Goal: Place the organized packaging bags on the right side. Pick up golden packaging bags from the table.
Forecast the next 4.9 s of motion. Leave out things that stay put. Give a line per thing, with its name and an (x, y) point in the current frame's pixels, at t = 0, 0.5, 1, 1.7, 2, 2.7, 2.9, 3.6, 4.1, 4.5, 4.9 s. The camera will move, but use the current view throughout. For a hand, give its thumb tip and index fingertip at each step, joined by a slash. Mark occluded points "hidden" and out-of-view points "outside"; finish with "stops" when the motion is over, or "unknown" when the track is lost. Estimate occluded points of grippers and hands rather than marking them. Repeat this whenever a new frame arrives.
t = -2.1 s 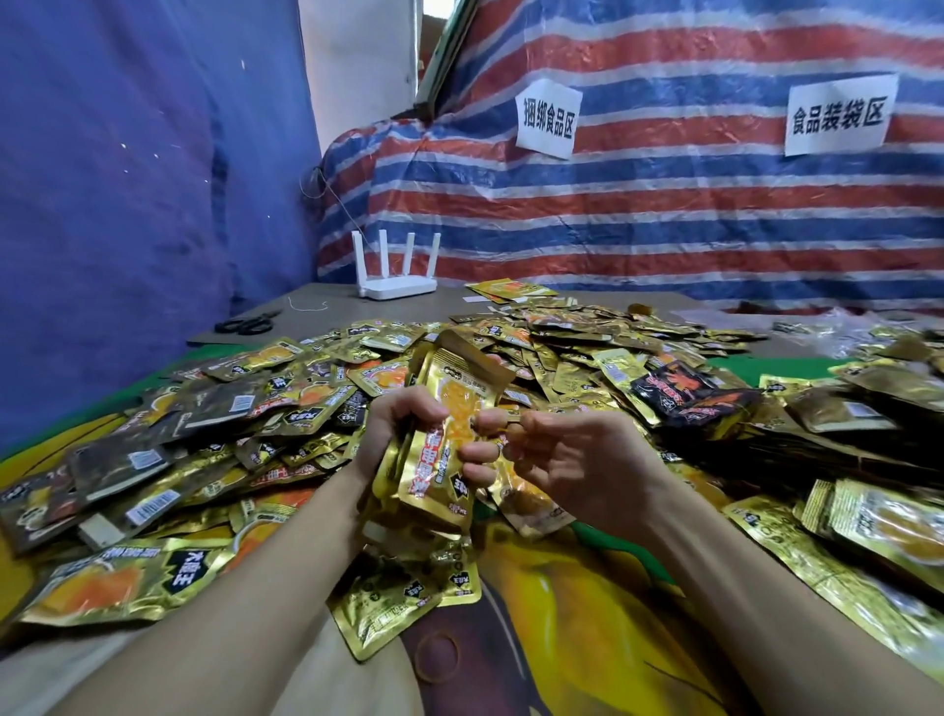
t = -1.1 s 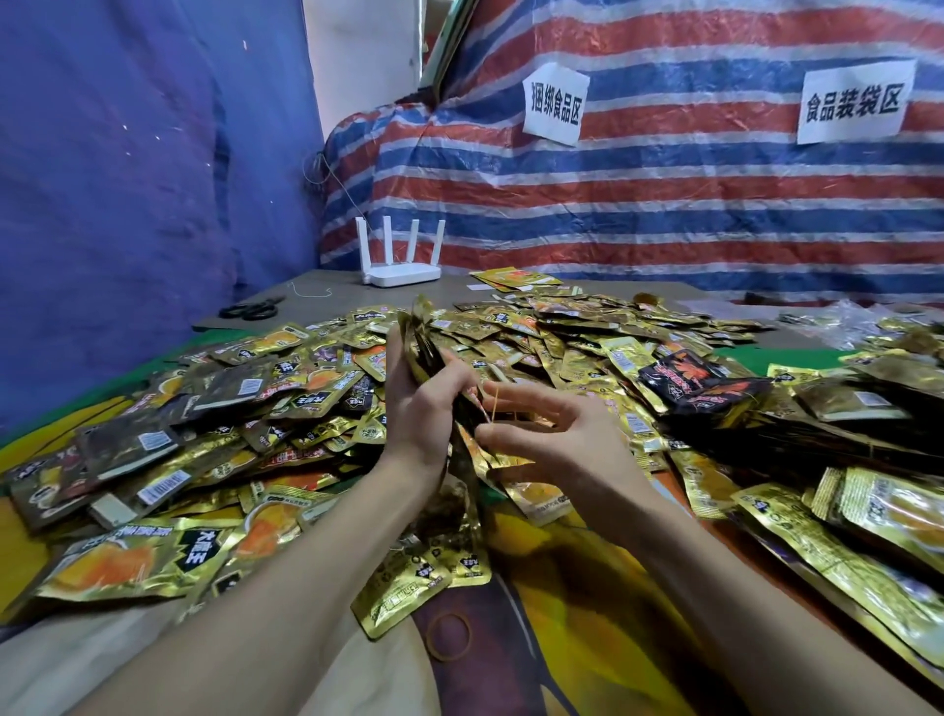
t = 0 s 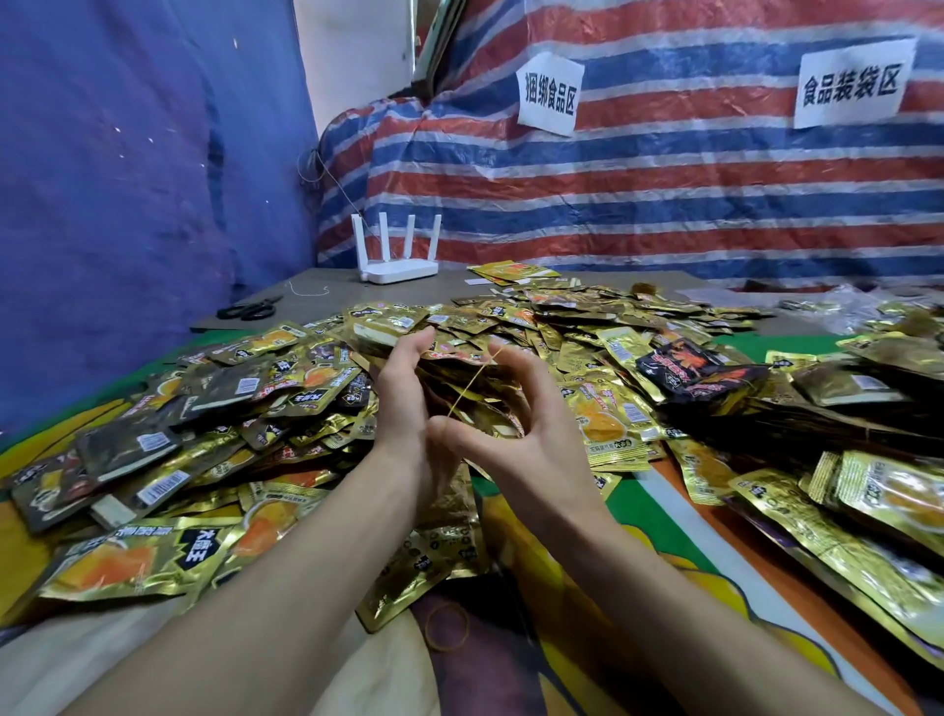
stack of golden packaging bags: (460, 378) (471, 377) (475, 391) (464, 385) (480, 405) (485, 400) (479, 407) (500, 473) (502, 441) (515, 428) (580, 387)
thin rubber band: (470, 384) (494, 389) (484, 396) (487, 379) hidden hidden hidden hidden hidden hidden hidden
left hand: (441, 331)/(487, 351) (466, 352)/(491, 368) (481, 357)/(493, 362) (444, 319)/(446, 341) (418, 333)/(465, 344) (469, 353)/(423, 347) (464, 358)/(426, 355) (517, 405)/(512, 398) (481, 348)/(486, 346) (521, 415)/(501, 341) (530, 383)/(496, 331)
right hand: (432, 432)/(480, 346) (471, 443)/(487, 367) (455, 442)/(473, 386) (498, 424)/(484, 376) (496, 440)/(493, 395) (508, 408)/(516, 378) (509, 415)/(504, 369) (519, 406)/(528, 410) (484, 421)/(482, 412) (508, 474)/(504, 389) (569, 429)/(579, 367)

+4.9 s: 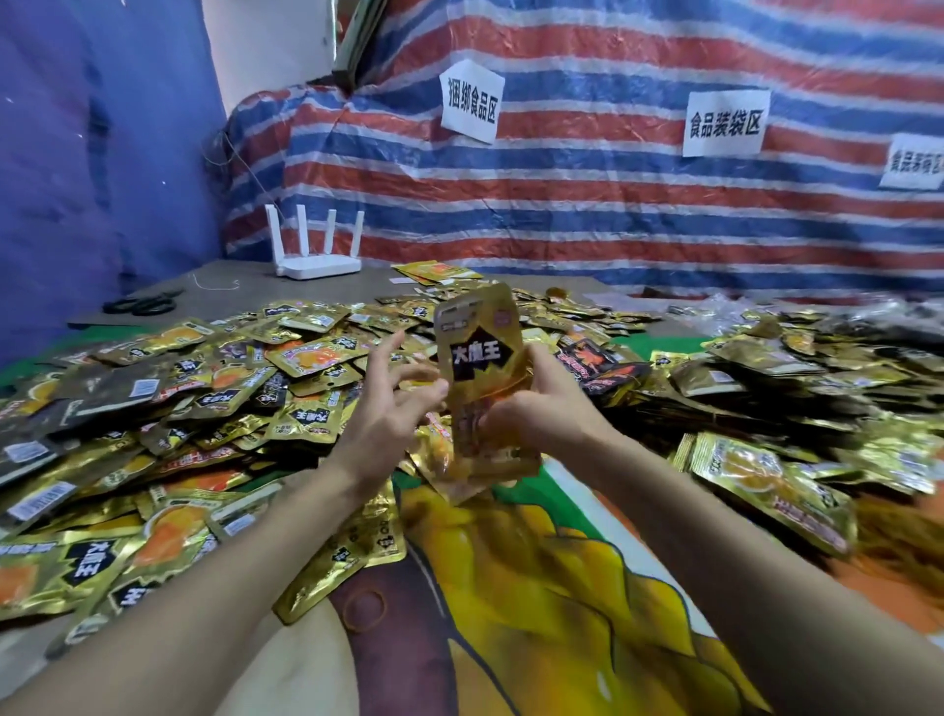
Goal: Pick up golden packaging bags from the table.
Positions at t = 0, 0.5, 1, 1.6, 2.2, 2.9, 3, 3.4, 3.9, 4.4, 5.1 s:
stack of golden packaging bags: (487, 384) (708, 375) (700, 380) stops
stack of golden packaging bags: hidden hidden hidden hidden hidden (417, 362) (415, 370) (415, 388) (413, 398) (427, 394) (454, 406)
left hand: (445, 380)/(415, 332) (488, 438)/(497, 409) (476, 410)/(480, 368) (424, 426)/(396, 370) (414, 365)/(444, 353) (360, 311)/(352, 297) (361, 321)/(341, 305) (393, 350)/(388, 336) (384, 355)/(368, 343) (418, 346)/(381, 325) (479, 435)/(440, 375)
right hand: (480, 422)/(491, 366) (691, 375)/(694, 357) (540, 374)/(545, 327) (478, 423)/(508, 392) (509, 402)/(510, 383) (469, 360)/(477, 345) (470, 361)/(477, 349) (436, 373)/(438, 340) (472, 361)/(418, 360) (450, 350)/(429, 348) (485, 351)/(460, 349)

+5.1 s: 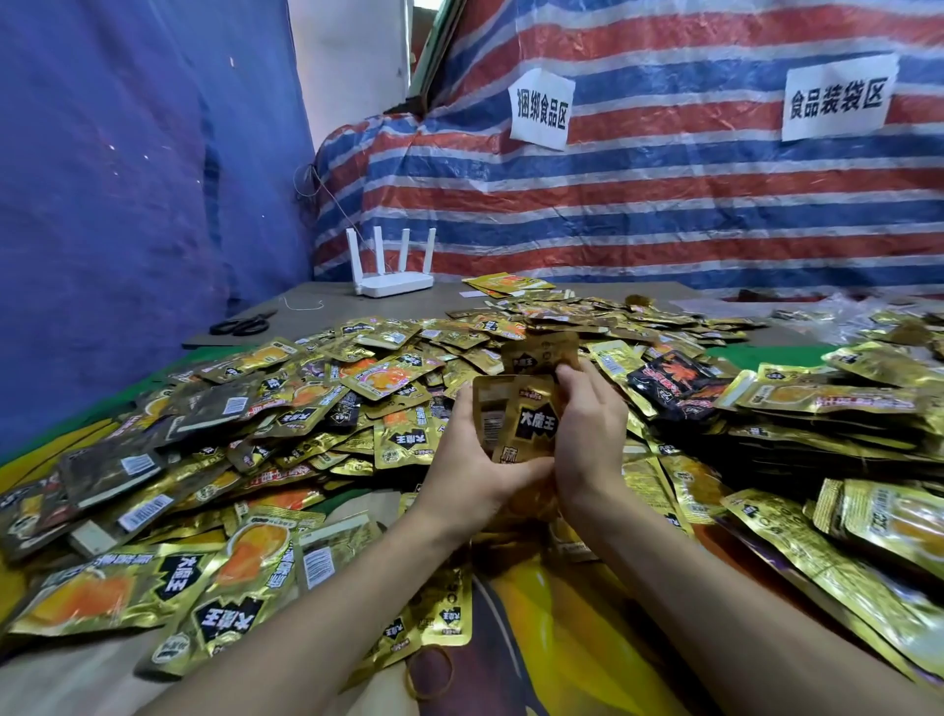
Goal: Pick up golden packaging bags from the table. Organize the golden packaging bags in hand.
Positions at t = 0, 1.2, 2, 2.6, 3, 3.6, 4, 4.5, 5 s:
stack of golden packaging bags: (528, 428) (504, 453) (521, 429) (488, 421) (496, 428) (486, 430) (469, 443) (482, 447) (459, 399)
thin rubber band: hidden hidden hidden hidden hidden (517, 409) (517, 434) (536, 403) (498, 430)
left hand: (556, 462)/(511, 394) (529, 462)/(527, 426) (571, 435)/(586, 402) (511, 380)/(541, 389) (526, 390)/(549, 402) (526, 417)/(528, 423) (495, 439)/(495, 435) (521, 434)/(525, 417) (501, 372)/(463, 326)
right hand: (561, 368)/(534, 366) (520, 368)/(486, 399) (768, 488)/(768, 480) outside outside (520, 389)/(520, 393) (527, 431)/(523, 438) (524, 406)/(514, 350) (457, 471)/(480, 398)

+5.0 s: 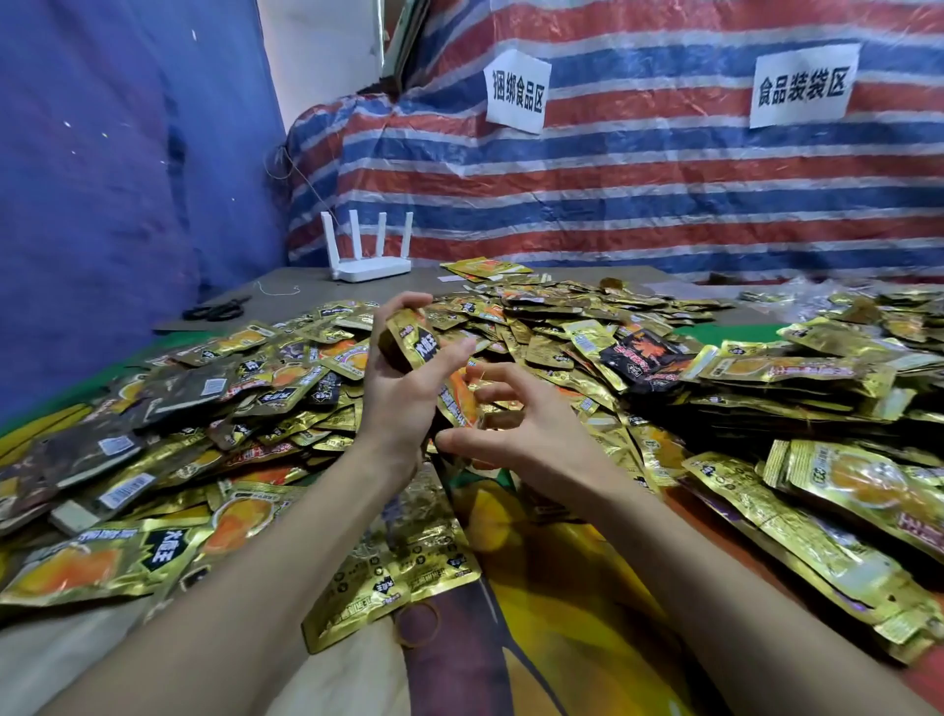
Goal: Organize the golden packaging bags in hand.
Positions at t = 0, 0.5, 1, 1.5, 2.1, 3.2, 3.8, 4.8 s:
stack of golden packaging bags: (437, 372) (444, 375) (456, 373) (483, 388) (473, 384) (473, 409) (504, 393) (808, 337)
left hand: (477, 345)/(440, 302) (468, 341)/(432, 304) (436, 321)/(471, 348) (472, 366)/(473, 381) (462, 369)/(472, 388) (505, 354)/(499, 344) (529, 373)/(504, 309) (622, 437)/(608, 380)
right hand: (436, 440)/(458, 372) (432, 453)/(456, 368) (425, 429)/(476, 357) (458, 423)/(481, 387) (503, 376)/(482, 389) (440, 469)/(459, 364) (497, 440)/(485, 358) (764, 347)/(789, 349)

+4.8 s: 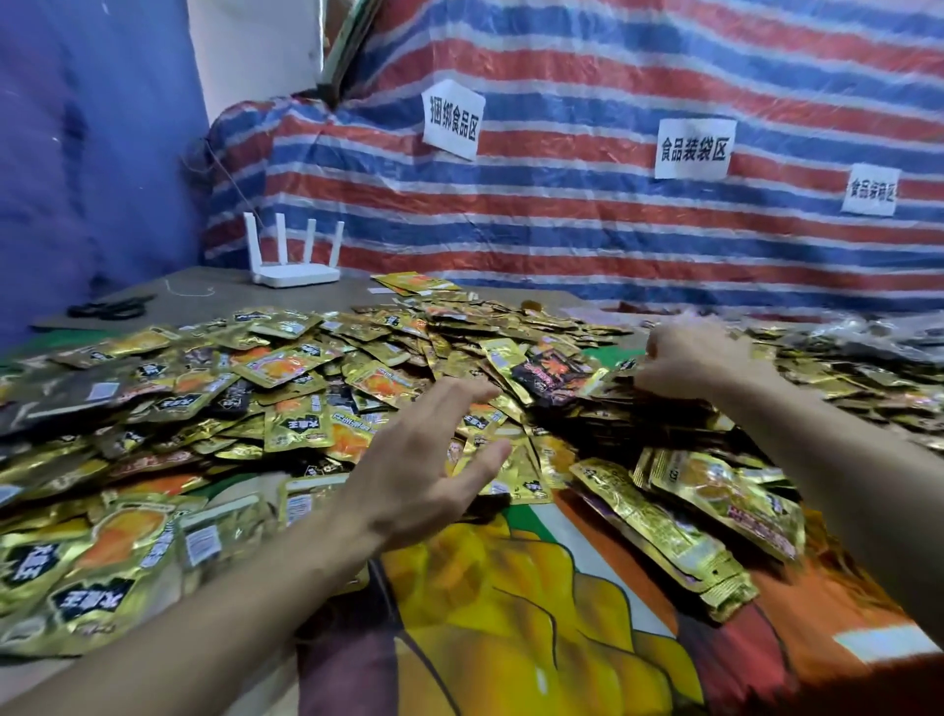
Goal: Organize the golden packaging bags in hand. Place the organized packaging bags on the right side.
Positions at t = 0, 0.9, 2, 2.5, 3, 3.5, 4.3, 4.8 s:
stack of golden packaging bags: (671, 362) (640, 363) stops
stack of golden packaging bags: hidden hidden hidden hidden (350, 358) (343, 356) (429, 398) (430, 413)
left hand: (508, 442)/(503, 392) (467, 424)/(464, 417) (370, 471)/(345, 382) (372, 427)/(391, 402) (328, 359)/(321, 345) (314, 334)/(300, 331) (395, 398)/(398, 386) (402, 401)/(410, 340)
right hand: (639, 369)/(658, 371) (464, 418)/(479, 376) (394, 472)/(474, 468) (408, 454)/(427, 439) (433, 469)/(446, 459) (457, 427)/(459, 407) (412, 392)/(420, 383) (400, 417)/(395, 397)

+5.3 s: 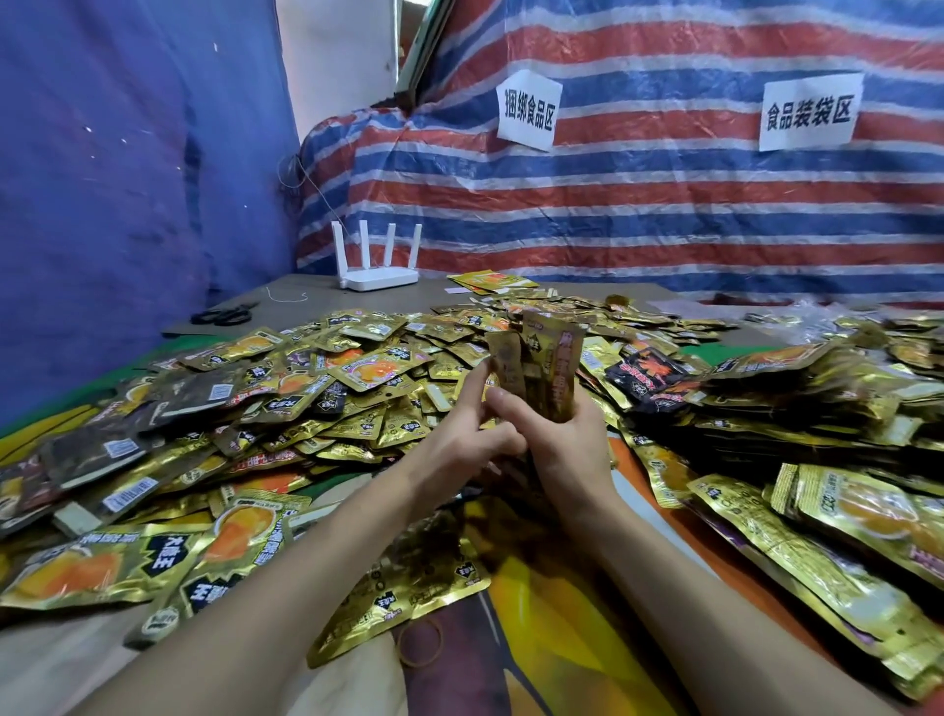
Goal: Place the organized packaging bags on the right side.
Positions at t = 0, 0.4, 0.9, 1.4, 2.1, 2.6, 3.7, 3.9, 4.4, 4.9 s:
stack of golden packaging bags: (534, 399) (537, 401) (523, 418) (534, 434) (519, 420) (475, 391) (479, 416) (484, 426) (512, 446) (522, 464)
left hand: (522, 440)/(518, 354) (508, 402)/(524, 356) (508, 451)/(514, 391) (549, 450)/(525, 411) (536, 452)/(533, 384) (517, 397)/(518, 370) (517, 395)/(431, 315) (501, 406)/(495, 343) (537, 438)/(522, 371) (544, 455)/(538, 391)
right hand: (492, 393)/(504, 378) (539, 364)/(542, 345) (490, 415)/(514, 378) (520, 421)/(515, 396) (539, 439)/(511, 373) (510, 398)/(482, 426) (500, 440)/(480, 447) (503, 456)/(481, 448) (570, 459)/(565, 461) outside

